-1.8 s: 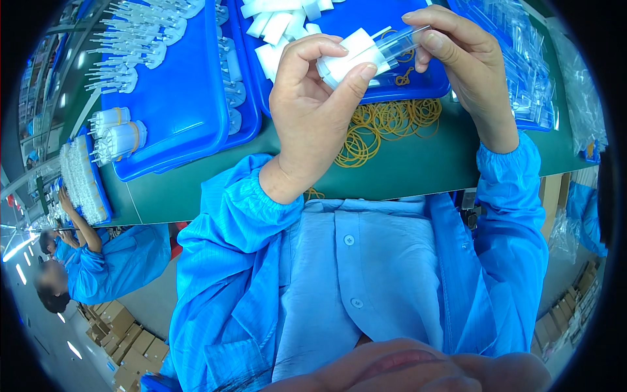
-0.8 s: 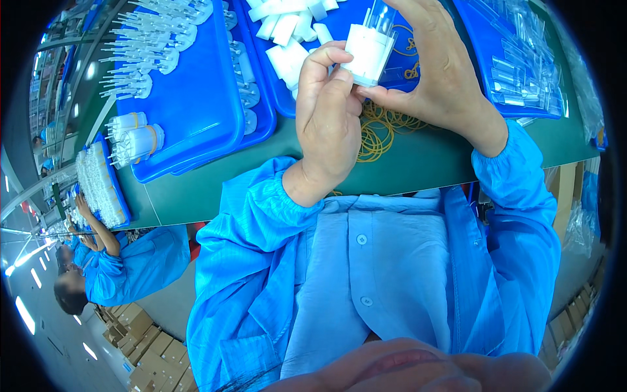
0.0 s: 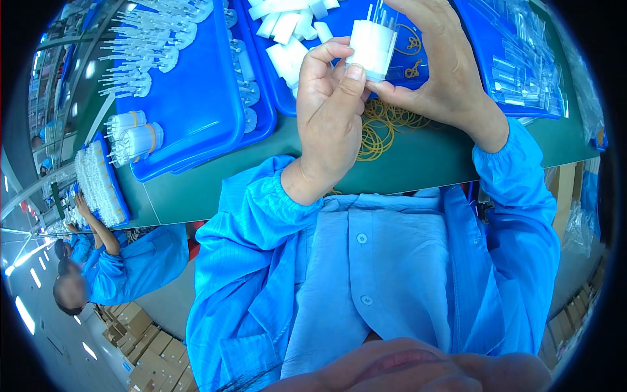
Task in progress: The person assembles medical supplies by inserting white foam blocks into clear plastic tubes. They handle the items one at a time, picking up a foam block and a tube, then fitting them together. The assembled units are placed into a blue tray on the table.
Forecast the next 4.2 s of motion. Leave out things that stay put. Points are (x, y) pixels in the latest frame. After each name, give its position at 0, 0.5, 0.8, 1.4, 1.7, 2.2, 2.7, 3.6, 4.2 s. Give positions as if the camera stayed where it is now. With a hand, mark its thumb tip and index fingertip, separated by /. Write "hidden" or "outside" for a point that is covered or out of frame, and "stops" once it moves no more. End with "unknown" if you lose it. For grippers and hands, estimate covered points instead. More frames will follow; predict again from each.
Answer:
white foam block assembly on pronged base: (371, 49) (366, 47) (346, 47) (348, 41) (361, 48) (351, 44) (348, 42) (361, 43) (358, 44)
clear plastic tube: (384, 24) (373, 43) hidden hidden hidden hidden hidden hidden hidden
clear plastic tube: hidden hidden hidden (447, 5) (433, 17) (443, 8) (430, 9) (417, 35) (413, 40)
left hand: (350, 66)/(353, 43) (340, 64)/(347, 44) (351, 64)/(329, 39) (361, 64)/(334, 27) (368, 68)/(342, 25) (359, 62)/(335, 24) (357, 60)/(334, 23) (363, 66)/(341, 21) (364, 64)/(359, 36)
right hand: (382, 71)/outside (381, 75)/(373, 45) (469, 3)/outside (476, 9)/outside (458, 23)/(440, 2) (465, 9)/outside (459, 7)/outside (445, 34)/(427, 16) (440, 45)/(425, 24)

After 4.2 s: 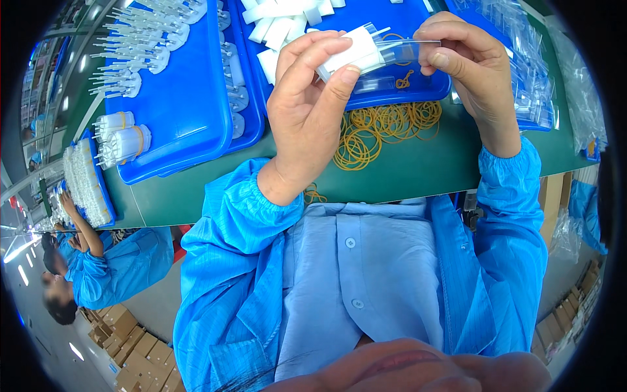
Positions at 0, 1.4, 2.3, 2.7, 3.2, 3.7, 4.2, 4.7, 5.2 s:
white foam block assembly on pronged base: (352, 54) (349, 61) (366, 63) (360, 59) (362, 58) (350, 61) (339, 59) (349, 52) (348, 48)
clear plastic tube: (408, 52) (398, 57) (384, 31) (379, 35) (376, 47) (363, 63) hidden hidden hidden
left hand: (357, 75)/(354, 46) (369, 82)/(353, 62) (332, 69)/(345, 61) (342, 72)/(342, 56) (344, 73)/(343, 56) (343, 74)/(337, 59) (346, 77)/(328, 46) (353, 74)/(335, 42) (352, 74)/(337, 36)
right hand: (435, 57)/(421, 36) (435, 58)/(418, 35) (366, 91)/(389, 4) (367, 81)/(389, 3) (368, 78)/(389, 14) (371, 99)/(372, 43) (481, 10)/outside (492, 21)/(485, 9) (454, 21)/(436, 5)

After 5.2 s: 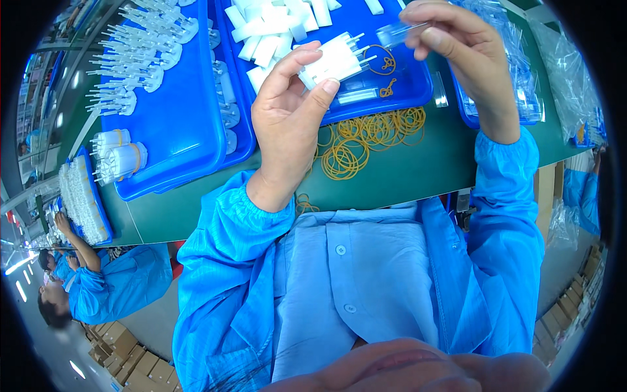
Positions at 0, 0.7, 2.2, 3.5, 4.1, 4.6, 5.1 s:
white foam block assembly on pronged base: (331, 63) (332, 63) (327, 74) (341, 76) (347, 76) (345, 75) (339, 74)
clear plastic tube: (403, 32) (389, 48) (377, 63) (355, 50) (359, 53) (356, 71) (349, 70)
left hand: (336, 87)/(320, 51) (338, 89)/(321, 50) (341, 87)/(335, 68) (333, 86)/(320, 80) (335, 88)/(323, 72) (331, 85)/(330, 54) (325, 73)/(350, 53)
right hand: (430, 28)/(413, 13) (414, 48)/(394, 32) (401, 57)/(385, 36) (344, 114)/(360, 16) (356, 98)/(361, 18) (359, 95)/(357, 50) (358, 86)/(349, 41)

